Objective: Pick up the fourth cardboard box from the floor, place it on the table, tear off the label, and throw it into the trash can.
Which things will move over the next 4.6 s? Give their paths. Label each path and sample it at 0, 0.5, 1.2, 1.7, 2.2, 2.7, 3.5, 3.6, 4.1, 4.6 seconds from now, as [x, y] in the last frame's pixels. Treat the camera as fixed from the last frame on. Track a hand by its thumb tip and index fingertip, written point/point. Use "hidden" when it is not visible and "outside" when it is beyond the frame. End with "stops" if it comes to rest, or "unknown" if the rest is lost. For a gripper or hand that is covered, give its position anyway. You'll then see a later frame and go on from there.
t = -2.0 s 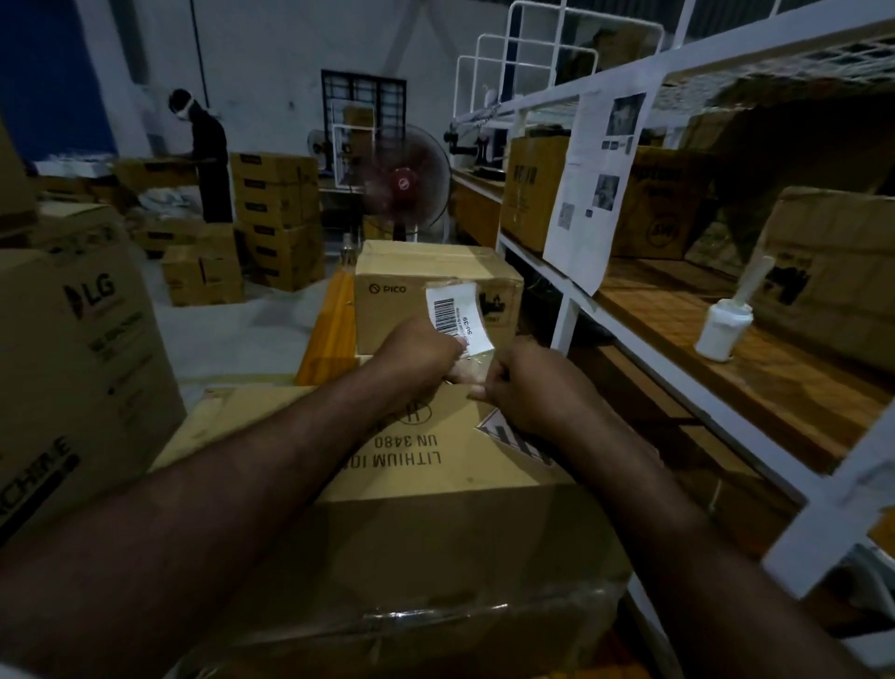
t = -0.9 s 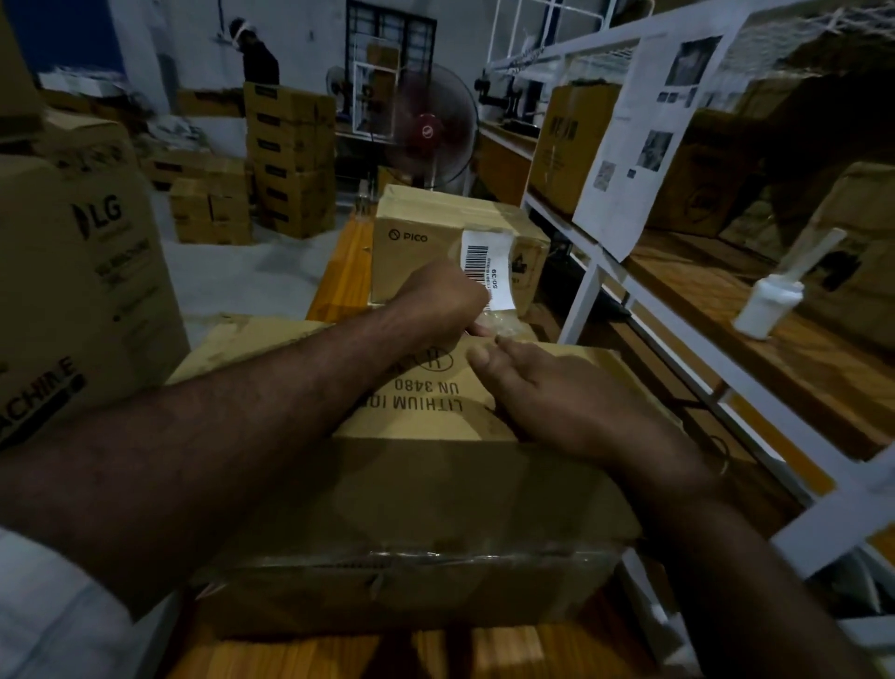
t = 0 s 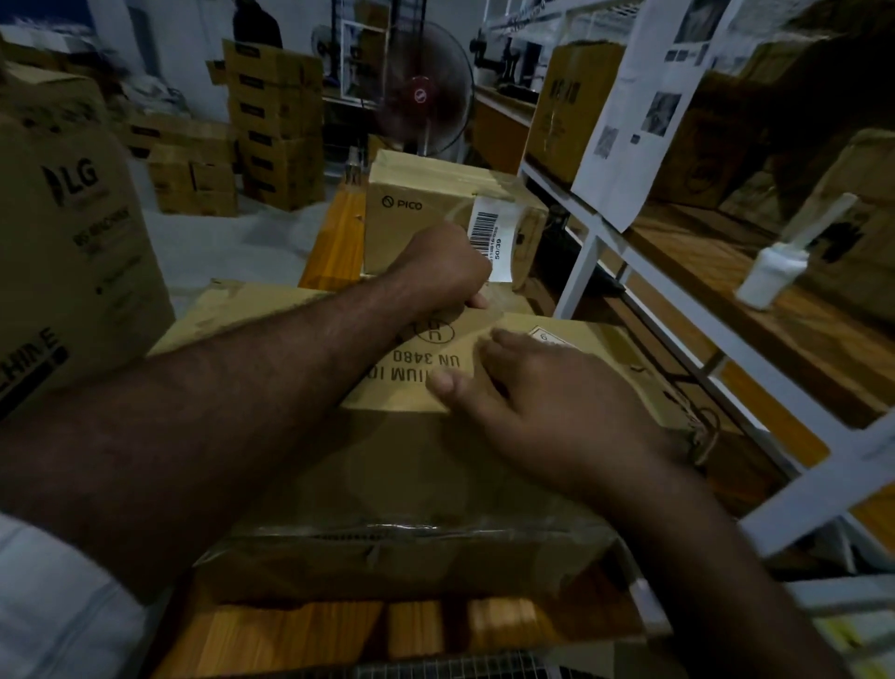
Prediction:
large lithium-ion battery cardboard box: [413, 434] [413, 440] [417, 443] [420, 425] [448, 256] [459, 275] [468, 271] [475, 283] stops
white barcode label with clear tape: [492, 239] [489, 239] [471, 183] [262, 207] outside [324, 138] [325, 217] [331, 247] [233, 352] outside
left hand: [485, 258]/[477, 256] [482, 259]/[474, 260] [462, 215]/[460, 226] [273, 245]/[274, 246] outside [334, 179]/[321, 179] [332, 247]/[330, 241] [341, 280]/[333, 269] [251, 382]/[256, 369] outside
right hand: [432, 366]/[464, 362] [418, 366]/[459, 314] [543, 352]/[558, 371] [575, 328]/[601, 310] [711, 147]/[709, 105] [552, 301]/[592, 252] [427, 305]/[450, 288] [386, 297]/[399, 283] [275, 366]/[267, 372] outside

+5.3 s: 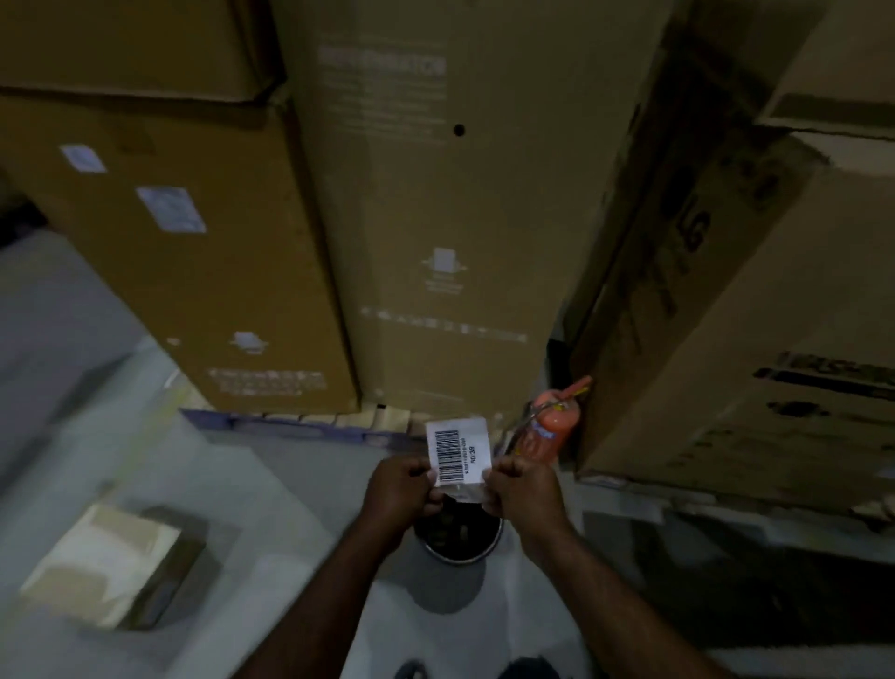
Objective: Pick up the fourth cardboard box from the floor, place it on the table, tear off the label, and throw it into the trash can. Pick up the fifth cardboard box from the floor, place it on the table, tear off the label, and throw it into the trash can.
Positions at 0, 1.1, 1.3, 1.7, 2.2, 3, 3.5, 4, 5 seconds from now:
white barcode label with clear tape: [459, 452] [443, 462] [443, 462] hidden hidden hidden hidden hidden hidden
small Pico cardboard box with white tape: [112, 567] [112, 567] [112, 567] [112, 567] [112, 567] [108, 563] [100, 573] outside outside

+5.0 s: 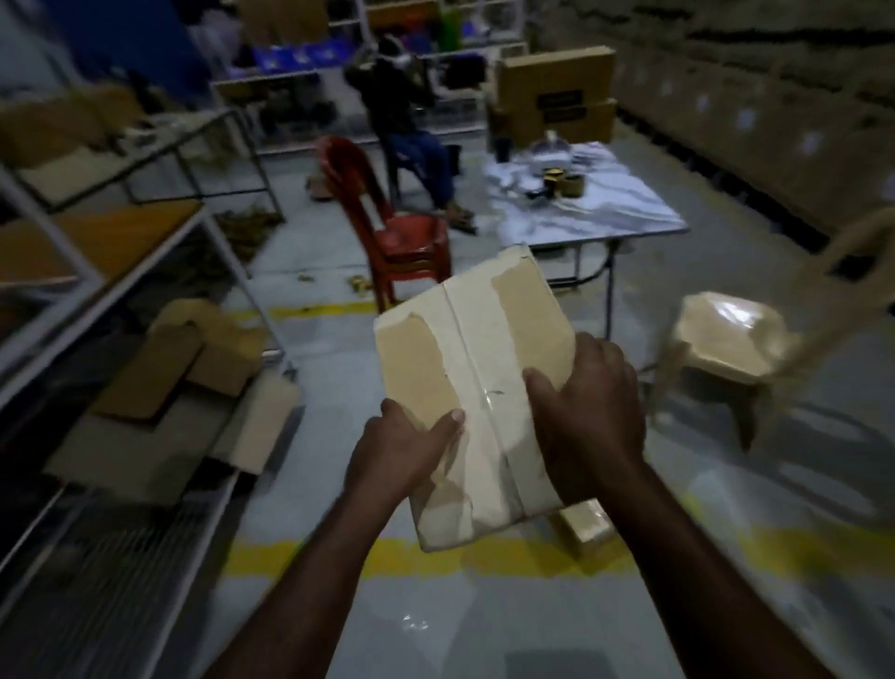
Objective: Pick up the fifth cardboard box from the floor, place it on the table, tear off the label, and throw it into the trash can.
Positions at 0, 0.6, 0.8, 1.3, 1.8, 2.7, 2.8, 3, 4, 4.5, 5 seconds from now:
small Pico cardboard box with white tape: [482, 396] [79, 479] outside outside outside outside stops
left hand: [461, 406]/[401, 415] outside outside outside outside outside outside outside outside outside outside
right hand: [532, 370]/[573, 347] [4, 435]/[95, 400] outside outside outside outside outside outside outside outside outside

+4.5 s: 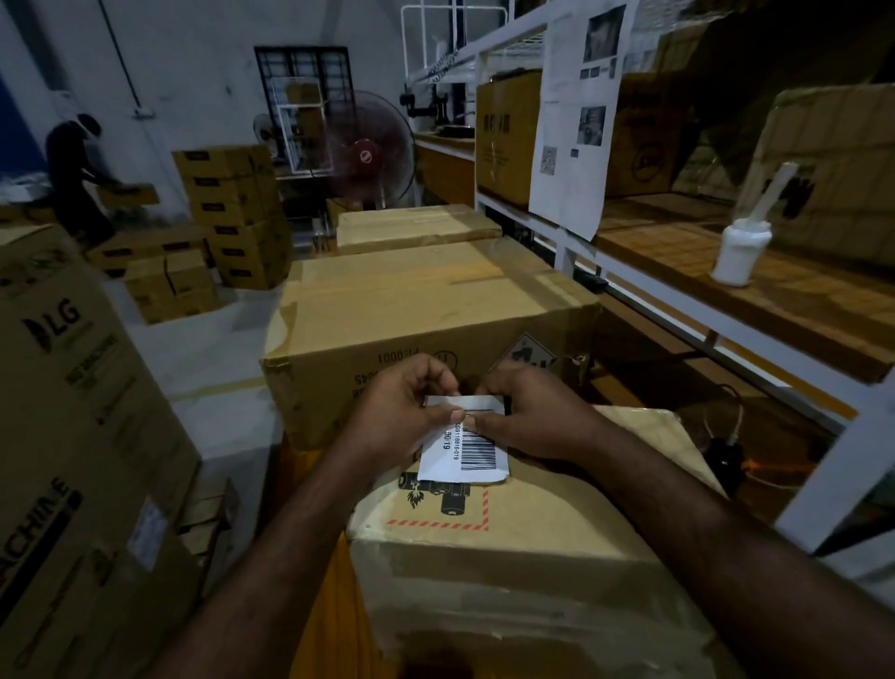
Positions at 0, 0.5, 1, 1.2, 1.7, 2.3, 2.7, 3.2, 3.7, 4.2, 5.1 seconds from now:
white barcode label: [464, 440] [465, 436] [463, 437] [464, 437] [461, 442] [461, 437] [461, 439] [464, 437] [457, 443] [443, 333] [445, 343]
left hand: [458, 417]/[451, 396] [456, 422]/[461, 404] [457, 443]/[461, 395] [456, 456]/[456, 383] [453, 455]/[454, 430] [458, 468]/[473, 422] [453, 469]/[472, 428] [455, 482]/[474, 450] [450, 472]/[461, 441] [447, 371]/[446, 355] [449, 376]/[448, 359]
right hand: [461, 411]/[476, 408] [467, 415]/[474, 407] [463, 437]/[470, 422] [468, 435]/[471, 420] [468, 459]/[466, 432] [476, 459]/[464, 432] [471, 463]/[458, 436] [477, 471]/[467, 447] [500, 366]/[485, 426] [500, 379]/[488, 408] [356, 539]/[427, 441]

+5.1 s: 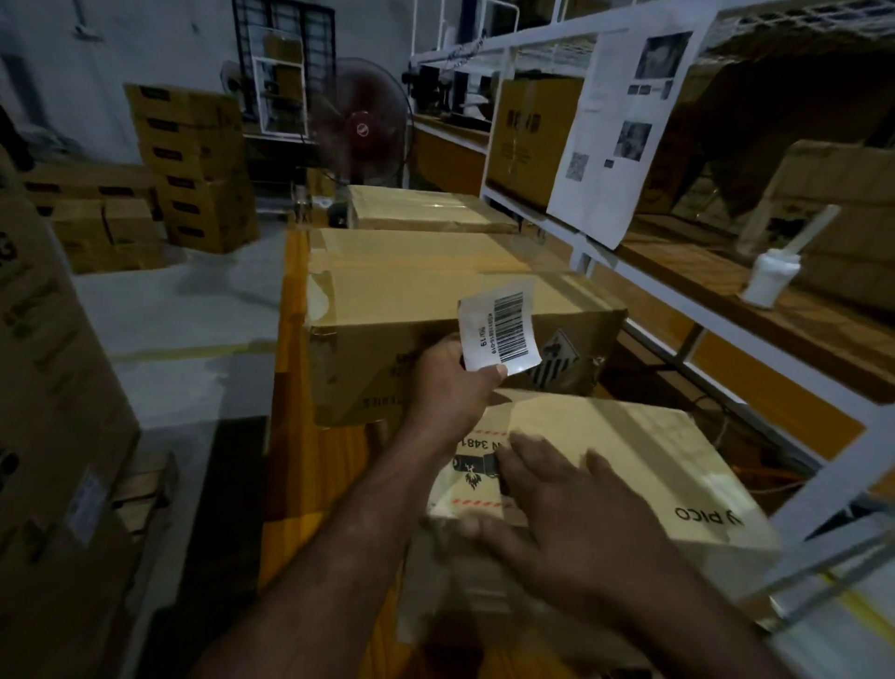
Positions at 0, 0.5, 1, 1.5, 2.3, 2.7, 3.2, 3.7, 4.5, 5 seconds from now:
small Pico cardboard box with white tape: [580, 525] [576, 530] [581, 531] [583, 532] [589, 530] [557, 518] [577, 482] [682, 340] [495, 253] [471, 227]
white barcode label: [499, 330] [508, 336] [502, 332] [507, 331] [506, 335] [511, 336] [538, 314] hidden [461, 198] [456, 239]
left hand: [499, 364]/[498, 346] [506, 369]/[499, 342] [498, 365]/[498, 349] [505, 371]/[505, 353] [505, 371]/[494, 342] [507, 366]/[487, 337] [523, 345]/[508, 321] outside [461, 232]/[434, 197] [431, 257]/[453, 244]
right hand: [466, 515]/[486, 425] [476, 475]/[494, 415] [499, 495]/[525, 410] [480, 509]/[493, 429] [492, 568]/[485, 451] [643, 470]/[633, 432] [702, 423]/[713, 364] outside [630, 290]/[658, 236] [555, 288]/[558, 265]

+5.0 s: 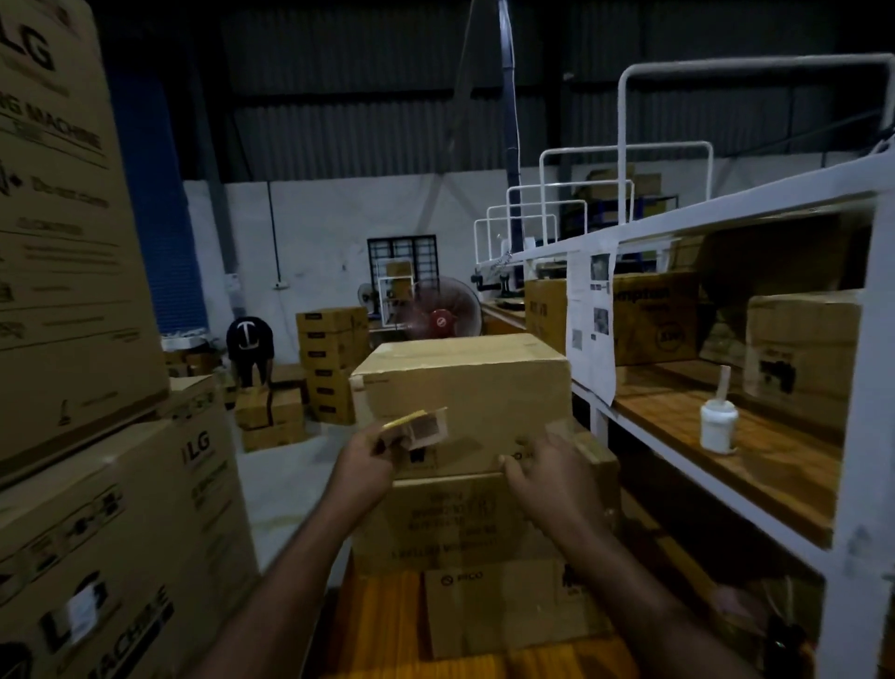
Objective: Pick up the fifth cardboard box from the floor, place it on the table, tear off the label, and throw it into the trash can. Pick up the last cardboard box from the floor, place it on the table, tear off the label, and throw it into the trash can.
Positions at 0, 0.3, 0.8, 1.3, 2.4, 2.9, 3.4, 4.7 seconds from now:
white barcode label: [414, 428] [388, 534] [254, 643] outside hidden hidden hidden hidden
left hand: [407, 440]/[417, 431] [376, 544]/[383, 542] outside/[223, 670] outside unknown
right hand: [503, 452]/[514, 433] [400, 516]/[396, 497] [275, 634]/[278, 625] outside unknown

